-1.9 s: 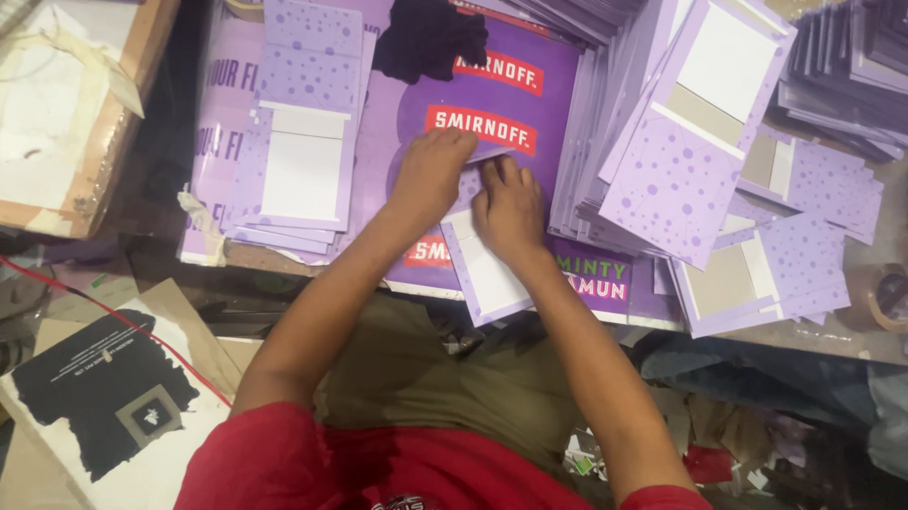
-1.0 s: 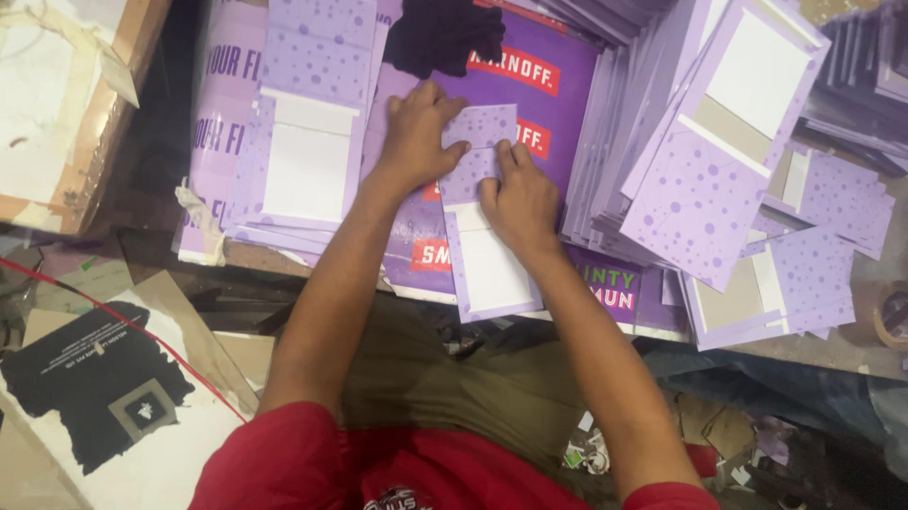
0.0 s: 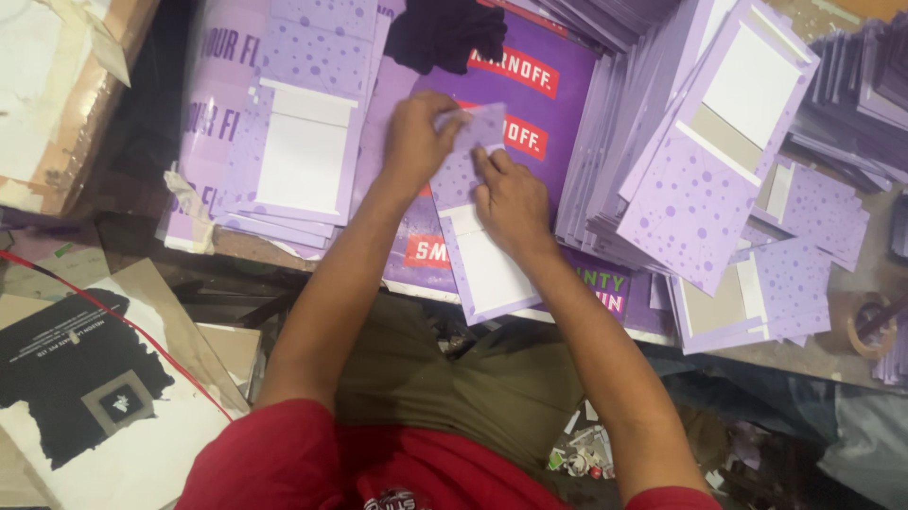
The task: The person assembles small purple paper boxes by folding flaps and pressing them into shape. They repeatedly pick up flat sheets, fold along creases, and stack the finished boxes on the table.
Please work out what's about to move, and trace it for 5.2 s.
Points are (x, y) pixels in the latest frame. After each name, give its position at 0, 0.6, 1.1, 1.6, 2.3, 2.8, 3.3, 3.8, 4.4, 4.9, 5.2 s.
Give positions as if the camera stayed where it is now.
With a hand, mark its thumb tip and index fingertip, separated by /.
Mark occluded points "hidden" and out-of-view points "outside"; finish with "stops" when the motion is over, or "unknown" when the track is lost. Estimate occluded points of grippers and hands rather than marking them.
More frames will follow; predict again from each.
purple dotted paper box sheet: (480, 211) (507, 208) (502, 215) (500, 207) (504, 212) (497, 216) (453, 185) (304, 71) (302, 81) (309, 92) (286, 42)
small stack of purple dotted box sheets: (309, 116) (309, 116) (309, 116) (309, 116) (309, 116) (309, 116) (309, 116) (309, 116) (309, 116) (328, 116) (293, 60)
left hand: (470, 122)/(465, 116) (464, 116)/(450, 120) (472, 137)/(461, 134) (465, 119)/(455, 119) (469, 133)/(464, 129) (462, 148)/(468, 131) (412, 126)/(410, 103) (280, 15)/outside (292, 33)/(228, 22) (329, 64)/(271, 67) (319, 81)/(258, 58)
right hand: (481, 188)/(476, 151) (459, 186)/(463, 158) (452, 189)/(456, 159) (448, 196)/(444, 162) (441, 199)/(438, 171) (474, 155)/(500, 133) (509, 150)/(497, 136) (470, 189)/(471, 172) (431, 193)/(434, 168) (336, 201)/(378, 124) (405, 154)/(422, 119)

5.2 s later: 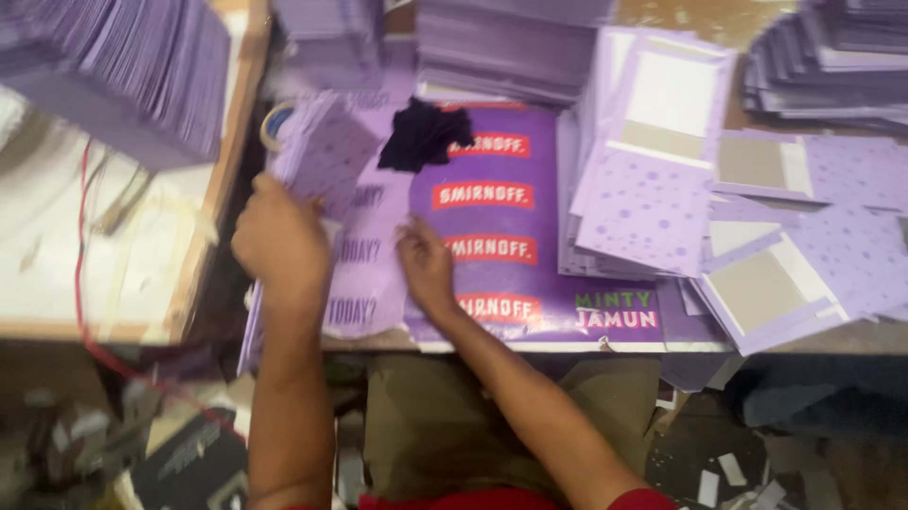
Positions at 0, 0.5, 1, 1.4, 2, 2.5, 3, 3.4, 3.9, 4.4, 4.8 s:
purple dotted paper box sheet: (305, 191) (356, 218) (369, 220) (331, 205) (374, 184) stops
small stack of purple dotted box sheets: (298, 198) (348, 217) (362, 211) (329, 210) (330, 232) stops
purple dotted paper box sheet with grey band: (654, 152) (654, 152) (654, 152) (654, 152) (654, 152) (670, 199) (443, 362) (456, 232) (500, 214) (537, 185) (539, 185)
left hand: (320, 208)/(278, 204) (340, 221)/(300, 203) (373, 241)/(349, 222) (330, 225)/(309, 234) (613, 304)/(646, 247) (576, 253)/(590, 239) (355, 275)/(333, 256) (314, 304)/(285, 287) (253, 323)/(258, 312) (346, 269)/(366, 258) (356, 256)/(380, 248)
right hand: (397, 242)/(406, 215) (378, 250)/(401, 200) (393, 254)/(398, 210) (371, 284)/(378, 262) (401, 285)/(402, 275) (413, 271)/(411, 260) (528, 387)/(481, 341) (455, 283)/(459, 254) (485, 278)/(488, 253) (508, 261)/(506, 240) (505, 265)/(504, 241)

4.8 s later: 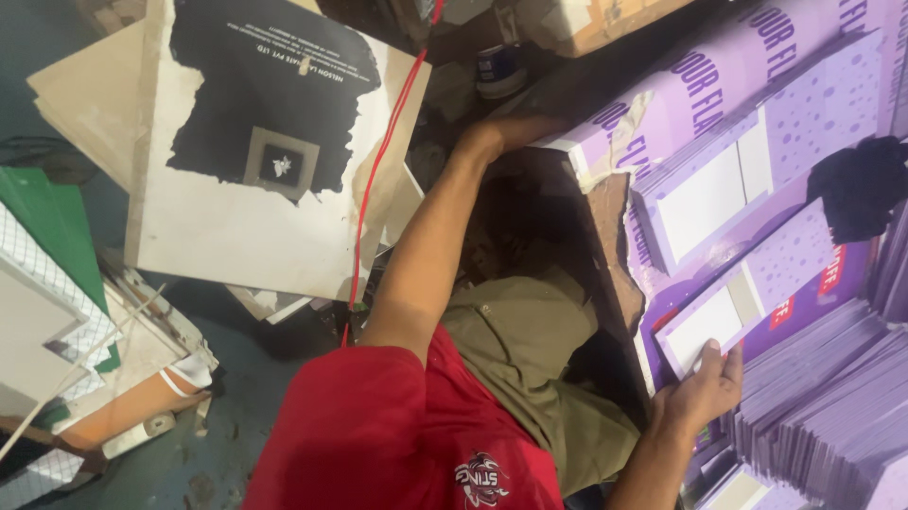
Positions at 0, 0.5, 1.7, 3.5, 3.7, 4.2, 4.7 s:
purple dotted paper box sheet with grey band: (749, 288) (735, 279) (713, 264) (787, 259) (806, 261) (824, 282) (793, 265)
left hand: (566, 115)/(568, 122) (551, 120)/(548, 130) (484, 130)/(493, 136) (616, 90)/(631, 106) (620, 91)/(639, 114) (632, 118)/(651, 131) (589, 96)/(601, 114)
right hand: (714, 344)/(728, 324) (699, 324)/(719, 309) (700, 306)/(723, 301) (741, 313)/(757, 305) (757, 322)/(780, 319) (769, 340)/(789, 335) (758, 314)/(785, 309)

